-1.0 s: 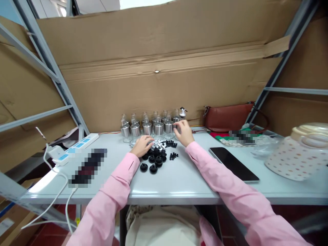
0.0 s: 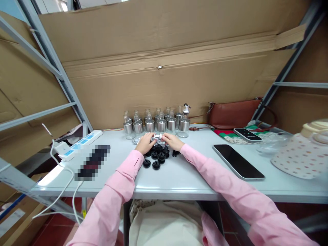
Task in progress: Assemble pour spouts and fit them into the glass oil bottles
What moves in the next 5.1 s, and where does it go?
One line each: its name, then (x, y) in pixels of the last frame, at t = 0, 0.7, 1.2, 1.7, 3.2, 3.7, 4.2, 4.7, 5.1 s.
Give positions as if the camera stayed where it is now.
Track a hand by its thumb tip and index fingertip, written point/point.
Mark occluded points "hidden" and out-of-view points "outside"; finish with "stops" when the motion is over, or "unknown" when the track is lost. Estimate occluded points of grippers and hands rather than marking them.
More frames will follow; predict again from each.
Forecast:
silver pour spout body: (158, 137) (162, 133) (157, 137) (156, 137) (163, 138) (164, 138) (164, 138) (166, 132) (170, 131)
left hand: (156, 139)/(157, 137) (162, 138)/(161, 132) (156, 139)/(158, 138) (157, 141)/(157, 133) (161, 141)/(163, 137) (163, 140)/(163, 135) (163, 142)/(163, 140) (160, 137)/(161, 135) (168, 148)/(167, 149)
right hand: (162, 137)/(162, 141) (163, 134)/(165, 140) (170, 141)/(170, 142) (172, 149)/(171, 149) (167, 134)/(167, 133) (167, 131)/(164, 135) (168, 131)/(165, 136) (170, 127)/(167, 131) (175, 120)/(172, 129)

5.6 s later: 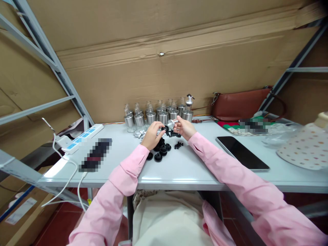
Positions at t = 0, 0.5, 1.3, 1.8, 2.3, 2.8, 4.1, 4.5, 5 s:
silver pour spout body: (171, 124) (170, 126) (167, 133) (166, 133) (166, 131) (163, 131) (163, 135) (162, 124) (159, 127)
round black spout collar: (163, 128) (166, 129) (166, 137) (166, 137) (165, 134) (162, 128) (162, 132) (162, 128) (159, 129)
left hand: (164, 131)/(165, 128) (163, 131)/(165, 128) (165, 141)/(166, 134) (164, 140)/(164, 135) (162, 138)/(165, 132) (161, 131)/(164, 123) (160, 135)/(156, 137) (165, 132)/(162, 126) (155, 131)/(159, 130)
right hand: (175, 115)/(174, 122) (170, 121)/(171, 124) (166, 129)/(167, 131) (165, 129)/(167, 131) (166, 127)/(166, 130) (164, 131)/(163, 127) (164, 135)/(163, 132) (165, 131)/(164, 127) (179, 129)/(176, 130)

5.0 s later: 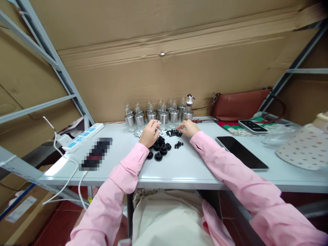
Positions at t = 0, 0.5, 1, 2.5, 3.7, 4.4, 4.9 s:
round black spout collar: (159, 129) (157, 130) (158, 132) (160, 133) hidden (162, 134) (162, 136)
small black spout lever: hidden hidden (174, 131) (167, 125) stops
left hand: (156, 131)/(159, 129) (157, 134)/(159, 119) (158, 135)/(161, 118) (160, 134)/(166, 122) (160, 135)/(164, 118) (161, 137)/(166, 123) (161, 137)/(164, 123)
right hand: (179, 129)/(176, 130) (176, 131)/(175, 132) (176, 131)/(175, 132) (169, 127)/(169, 127) (168, 126)/(169, 125) (168, 129)/(167, 127) (168, 129)/(164, 127)

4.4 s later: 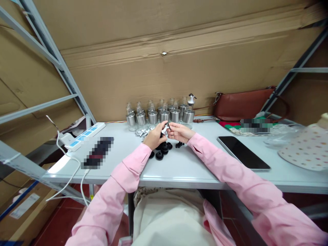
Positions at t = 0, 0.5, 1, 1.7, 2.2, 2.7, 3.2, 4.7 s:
glass oil bottle with steel sleeve: (175, 116) (175, 116) (175, 116) (174, 116) (182, 110) (176, 152) (177, 152) (174, 158)
silver pour spout body: (165, 130) (165, 131) (165, 129) (176, 106) (192, 95) (186, 136) (183, 119) (177, 130)
round black spout collar: (163, 134) (164, 135) (164, 134) (176, 107) (193, 98) (189, 139) (182, 126) hidden
small black spout lever: (168, 125) (167, 125) (167, 124) hidden hidden hidden hidden (178, 124)
left hand: (162, 136)/(168, 122) (162, 137)/(166, 123) (163, 135)/(165, 121) (162, 130)/(164, 124) (161, 129)/(163, 123) (162, 130)/(163, 124) stops
right hand: (170, 128)/(168, 127) (170, 128)/(165, 127) (169, 128)/(165, 127) (174, 108)/(174, 103) (186, 97)/(188, 95) (178, 137)/(179, 137) (182, 101)/(181, 114) (167, 131)/(171, 126)

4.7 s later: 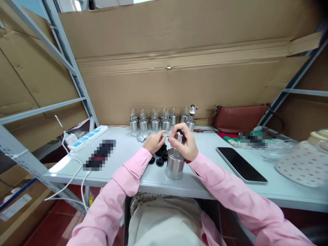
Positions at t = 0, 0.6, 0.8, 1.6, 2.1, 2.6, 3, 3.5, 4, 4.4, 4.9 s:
glass oil bottle with steel sleeve: (175, 163) (180, 125) (178, 122) (177, 125) stops
silver pour spout body: (179, 137) (187, 107) (180, 107) (178, 111) stops
round black spout collar: hidden (187, 111) (185, 112) (178, 114) stops
small black spout lever: (180, 132) (189, 100) (182, 102) (179, 106) stops
left hand: (165, 138)/(166, 132) (164, 138)/(166, 131) (164, 138)/(165, 131) (162, 138)/(163, 138) (163, 139)/(162, 141) (163, 140)/(163, 141) (162, 137)/(163, 135) (167, 138)/(169, 136) (164, 138)/(167, 136) (164, 139)/(164, 141) (163, 139)/(165, 139)
right hand: (170, 138)/(173, 134) (180, 113)/(187, 103) (176, 111)/(179, 105) (180, 122)/(180, 118) (178, 129)/(177, 130) (165, 140)/(161, 141) (169, 137)/(169, 133) (168, 133)/(167, 134) (169, 131)/(168, 133) (173, 140)/(174, 142) (179, 150)/(178, 148)

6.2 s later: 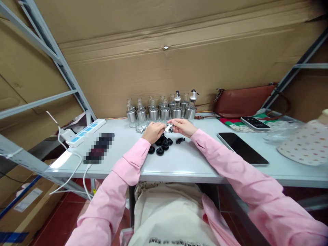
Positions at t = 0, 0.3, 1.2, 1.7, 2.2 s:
silver pour spout body: (168, 128) (168, 128) (166, 126) (171, 121) (170, 123)
left hand: (163, 129)/(166, 130) (163, 129)/(165, 131) (159, 126)/(162, 125) (161, 130)/(160, 132) (159, 132)/(159, 133)

